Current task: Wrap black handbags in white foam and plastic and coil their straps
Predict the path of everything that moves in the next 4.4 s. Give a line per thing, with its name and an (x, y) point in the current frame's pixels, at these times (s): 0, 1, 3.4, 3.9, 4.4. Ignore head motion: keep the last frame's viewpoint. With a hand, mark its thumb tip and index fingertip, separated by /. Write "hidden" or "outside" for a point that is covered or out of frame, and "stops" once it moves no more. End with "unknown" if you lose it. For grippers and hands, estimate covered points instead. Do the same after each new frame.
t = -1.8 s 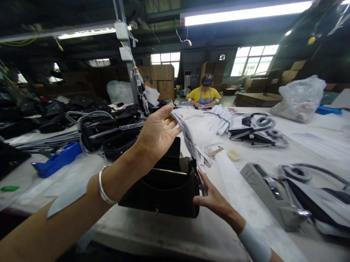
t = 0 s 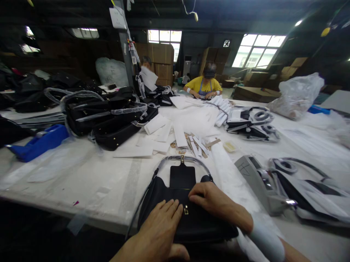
black handbag with gold clasp: (185, 209) (177, 173) hidden (179, 175) (171, 189)
white foam sheet: hidden hidden (193, 120) (214, 123) (182, 182)
left hand: outside/(183, 207) (177, 194)/(181, 185) unknown
right hand: (191, 196)/(188, 200) (191, 195)/(185, 180) (200, 113)/(199, 113) (208, 97)/(206, 99) (178, 159)/(179, 160)

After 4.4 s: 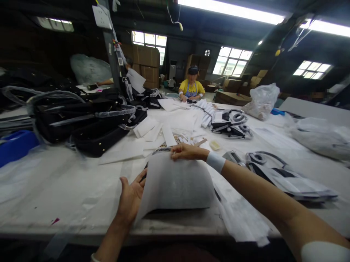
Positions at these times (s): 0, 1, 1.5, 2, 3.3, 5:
white foam sheet: (176, 182) (167, 179) (172, 180) stops
left hand: (131, 174)/(148, 170) (146, 182)/(139, 174) (168, 192)/(176, 185) (171, 202)/(178, 196) (170, 194)/(173, 194) (179, 195)/(182, 190)
right hand: (171, 160)/(172, 160) (178, 209)/(168, 187) (180, 221)/(172, 187) (182, 197)/(177, 188) (176, 192)/(176, 196) (171, 140)/(168, 131)

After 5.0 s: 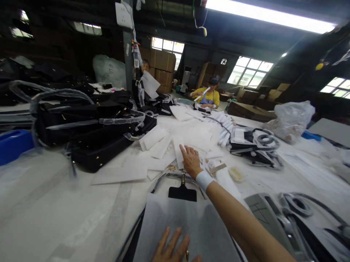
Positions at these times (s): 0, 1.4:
white foam sheet: (183, 229) (182, 244)
left hand: outside/(197, 255) (175, 226)/(179, 226)
right hand: (183, 161)/(181, 148) (183, 223)/(183, 224)

